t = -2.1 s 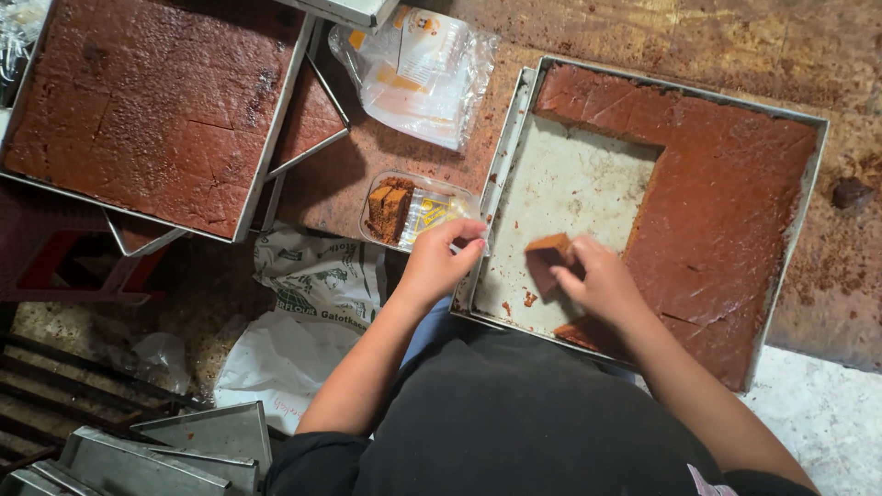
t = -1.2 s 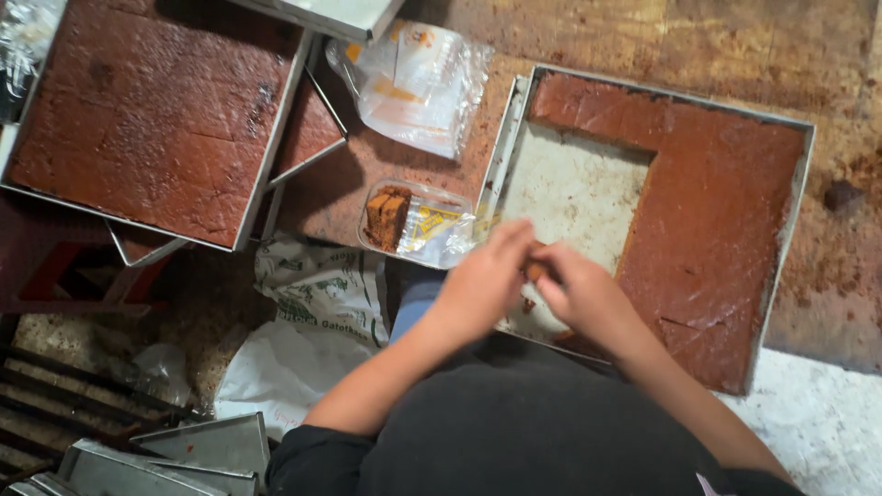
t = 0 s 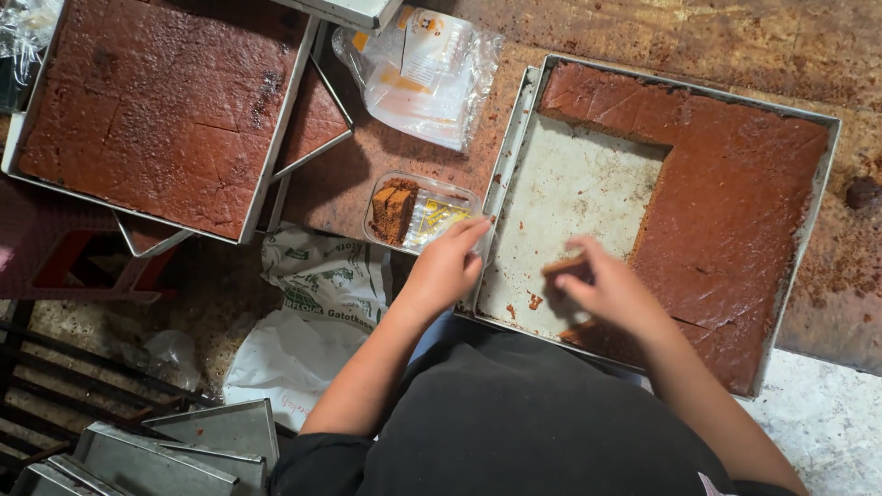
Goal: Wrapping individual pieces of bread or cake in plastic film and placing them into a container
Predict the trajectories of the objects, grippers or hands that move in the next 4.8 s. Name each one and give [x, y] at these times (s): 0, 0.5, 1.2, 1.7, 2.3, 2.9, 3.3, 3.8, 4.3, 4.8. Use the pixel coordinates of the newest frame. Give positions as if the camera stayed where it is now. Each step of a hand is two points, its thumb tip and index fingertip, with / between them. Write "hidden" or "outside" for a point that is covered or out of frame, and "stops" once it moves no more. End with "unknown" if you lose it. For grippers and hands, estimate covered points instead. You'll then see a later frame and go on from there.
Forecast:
triangular brown cake slice: [562, 270] [550, 224] hidden hidden hidden hidden hidden hidden hidden hidden
triangular brown cake slice: hidden hidden hidden hidden [651, 109] [643, 111] [617, 127] [556, 236] hidden hidden
triangular brown cake slice: hidden hidden hidden hidden [622, 169] [605, 182] [605, 182] [605, 182] [605, 182] [608, 196]
clear wrapper with yellow print: [444, 219] [532, 222] hidden hidden hidden hidden hidden hidden hidden hidden
clear wrapper with yellow print: hidden hidden [440, 222] [440, 222] [440, 222] [444, 218] [444, 219] [467, 224] hidden hidden
left hand: [473, 257]/[488, 227] [544, 293]/[585, 267] [525, 289]/[532, 282] [519, 290]/[531, 281] [521, 291]/[536, 278] [472, 241]/[470, 250] [464, 257]/[467, 251] [497, 269]/[522, 231] [477, 254]/[476, 232] [482, 250]/[480, 240]
right hand: [562, 289]/[563, 252] [570, 255]/[561, 210] [552, 126]/[580, 69] [538, 123]/[584, 76] [594, 171]/[624, 158] [646, 165]/[611, 140] [617, 163]/[615, 131] [572, 253]/[567, 241] [652, 181]/[679, 120] [612, 197]/[628, 165]

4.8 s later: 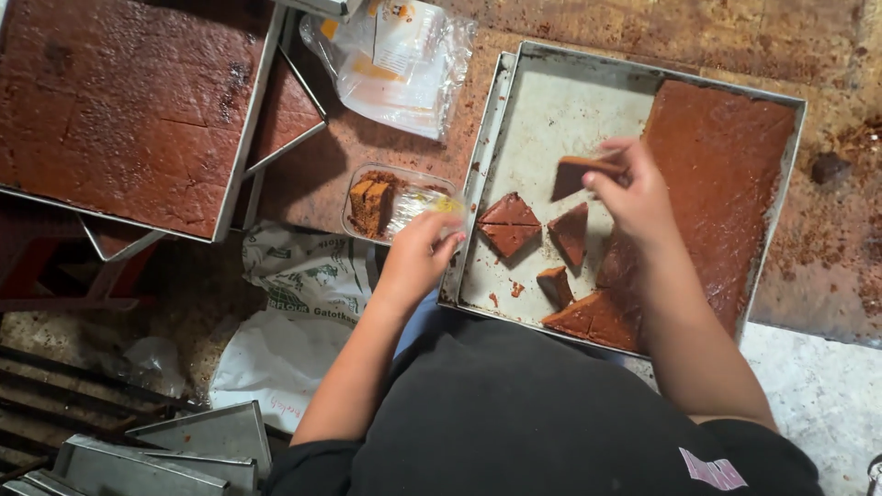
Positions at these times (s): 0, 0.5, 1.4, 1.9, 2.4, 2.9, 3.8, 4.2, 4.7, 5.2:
triangular brown cake slice: [583, 175] [538, 235] hidden hidden hidden hidden hidden hidden hidden hidden
triangular brown cake slice: [569, 234] [567, 232] [564, 230] [538, 232] hidden hidden hidden hidden hidden hidden
triangular brown cake slice: [554, 287] [554, 287] [554, 287] [557, 279] [560, 273] [600, 210] [562, 258] hidden hidden hidden
clear wrapper with yellow print: [434, 211] [490, 225] hidden hidden hidden hidden hidden hidden hidden hidden
clear wrapper with yellow print: hidden hidden [424, 207] [481, 209] hidden hidden hidden hidden hidden hidden
clear wrapper with yellow print: hidden hidden hidden [418, 217] [414, 200] [437, 212] [533, 226] [613, 212] hidden hidden
left hand: [462, 236]/[461, 226] [504, 250]/[521, 204] [432, 225]/[441, 218] [506, 256]/[534, 216] [445, 218]/[446, 215] [431, 226]/[450, 196] [526, 276]/[565, 230] [475, 164]/[485, 172] [414, 87]/[417, 94] [435, 109]/[424, 90]
right hand: [589, 178]/[604, 145] [538, 252]/[537, 231] [553, 249]/[569, 214] [533, 242]/[527, 229] [542, 315]/[526, 306] [600, 213]/[616, 189] [544, 276]/[561, 216] [622, 256]/[604, 210] [611, 296]/[601, 278] [611, 290]/[602, 274]

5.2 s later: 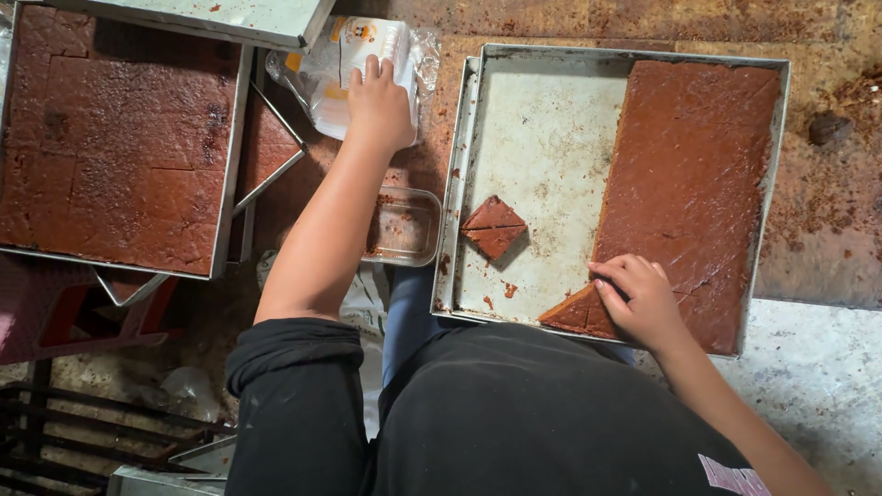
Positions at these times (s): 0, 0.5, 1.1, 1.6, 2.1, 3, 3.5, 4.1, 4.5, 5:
stack of clear wrappers with yellow print: hidden hidden [414, 68] [564, 120] [510, 288] [560, 243] [534, 273] [546, 303] [546, 253] [696, 248]
left hand: [405, 124]/[393, 107] [389, 120]/[390, 113] [411, 79]/[393, 86] [506, 97]/[491, 113] [509, 273]/[556, 271] [413, 270]/[481, 233] [466, 232]/[536, 242] [532, 301]/[548, 259] [553, 295]/[551, 267] [572, 296]/[585, 255]
right hand: [600, 283]/[589, 268] [601, 283]/[591, 275] [602, 283]/[591, 278] [601, 220]/[542, 194] [543, 281]/[535, 277] [591, 235]/[580, 204] [564, 246]/[561, 229] [567, 260]/[557, 262] [549, 222]/[564, 148] [712, 246]/[749, 241]

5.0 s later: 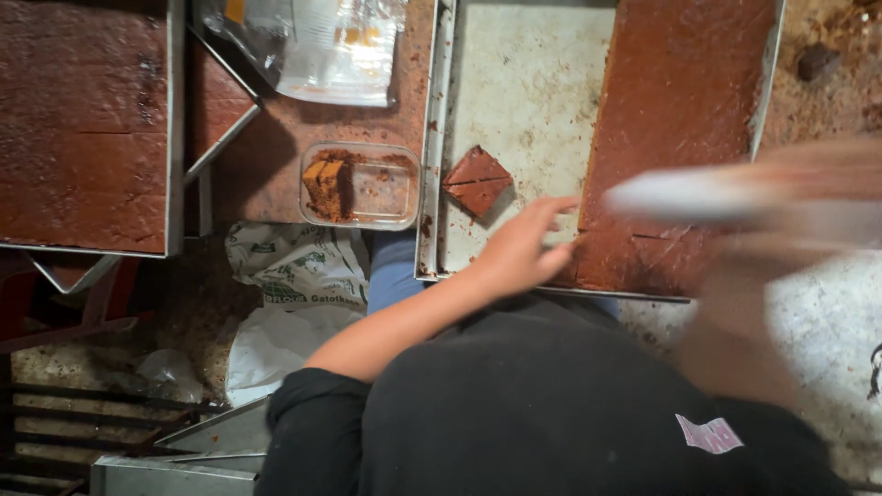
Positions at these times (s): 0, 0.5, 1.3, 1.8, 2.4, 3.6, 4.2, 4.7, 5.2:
triangular brown cake slice: [475, 168] [475, 168] [475, 168] [475, 168] [475, 168] [475, 168] [475, 168] [465, 184] [513, 148]
stack of clear wrappers with yellow print: [689, 194] [807, 212] [798, 258] [818, 204] hidden [392, 211] [381, 187] stops
left hand: [563, 251]/[576, 208] [480, 255]/[490, 238] [446, 217]/[457, 202] [449, 208]/[458, 193] [452, 220]/[456, 196] [405, 249]/[405, 165] [388, 224]/[384, 216] [407, 196]/[390, 199] [391, 204]/[403, 188]
right hand: [705, 191]/[745, 183] outside outside [870, 192]/outside unknown

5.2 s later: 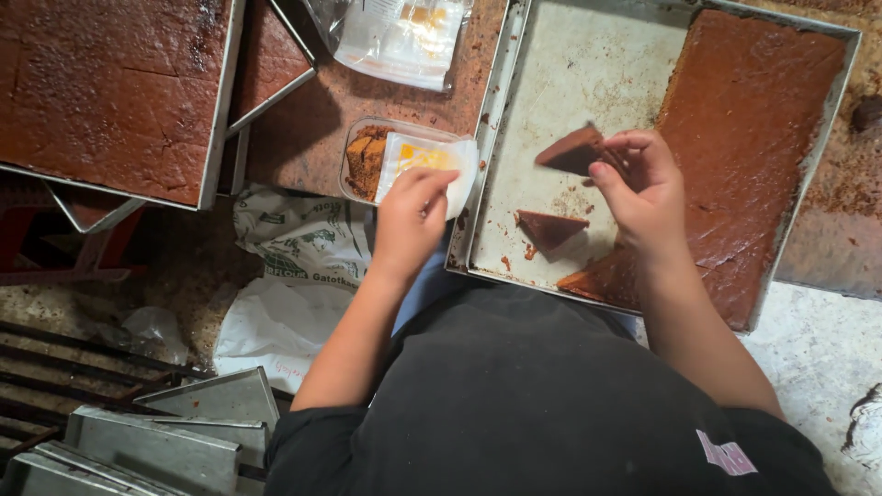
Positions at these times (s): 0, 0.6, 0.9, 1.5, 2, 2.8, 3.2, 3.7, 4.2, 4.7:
triangular brown cake slice: [549, 230] [549, 230] [554, 254] [563, 186] [564, 164] hidden hidden hidden hidden hidden
triangular brown cake slice: [582, 282] [582, 282] [582, 282] [582, 282] [582, 282] [600, 290] [559, 216] hidden hidden hidden
clear wrapper with yellow print: hidden hidden hidden [457, 143] [580, 176] hidden hidden hidden hidden hidden
clear wrapper with yellow print: hidden hidden hidden hidden hidden [437, 163] [506, 193] [687, 37] hidden hidden
left hand: [443, 189]/[459, 174] [459, 205]/[457, 193] [435, 189]/[437, 183] [455, 185]/[455, 178] [558, 255]/[594, 235] [457, 188]/[462, 179] [509, 233]/[535, 199] [536, 251]/[564, 243] [531, 246]/[539, 242] [531, 246]/[537, 237]
right hand: [586, 173]/[600, 152] [628, 171]/[624, 127] [551, 262]/[541, 203] [575, 207]/[573, 180] [589, 193]/[578, 162] [604, 292]/[607, 267] [578, 236]/[575, 206] [689, 193]/[708, 156] [691, 290]/[711, 252] [727, 316]/[752, 300]

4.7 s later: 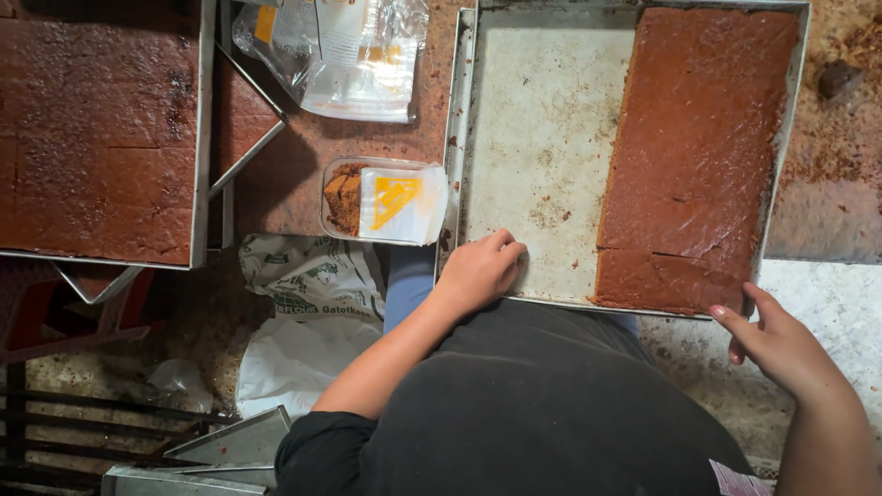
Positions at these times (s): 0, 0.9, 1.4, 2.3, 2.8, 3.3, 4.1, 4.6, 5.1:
triangular brown cake slice: hidden hidden hidden [489, 155] [496, 155] [506, 208] hidden hidden hidden
triangular brown cake slice: hidden hidden hidden [463, 183] [471, 194] [471, 194] [442, 220] hidden hidden
triangular brown cake slice: hidden hidden hidden [561, 161] [561, 161] [561, 161] [561, 161] [561, 161] [563, 100]
clear wrapper with yellow print: hidden hidden hidden [401, 198] [418, 196] [503, 213] hidden hidden hidden
clear wrapper with yellow print: hidden hidden hidden hidden hidden hidden hidden [403, 200] [421, 204]
left hand: [513, 260]/[517, 250] [459, 224]/[462, 212] [419, 212]/[419, 202] [402, 215]/[398, 213] [416, 226]/[420, 173] [469, 239]/[484, 220] [434, 232]/[450, 189] [427, 230]/[426, 224] [426, 224]/[441, 195]
right hand: [718, 306]/[744, 286] [543, 300]/[515, 241] [469, 281]/[472, 230] [499, 228]/[476, 194] [518, 159]/[509, 141] [524, 194]/[495, 169] [480, 231]/[453, 215] [595, 135]/[578, 92] [584, 128]/[571, 126]

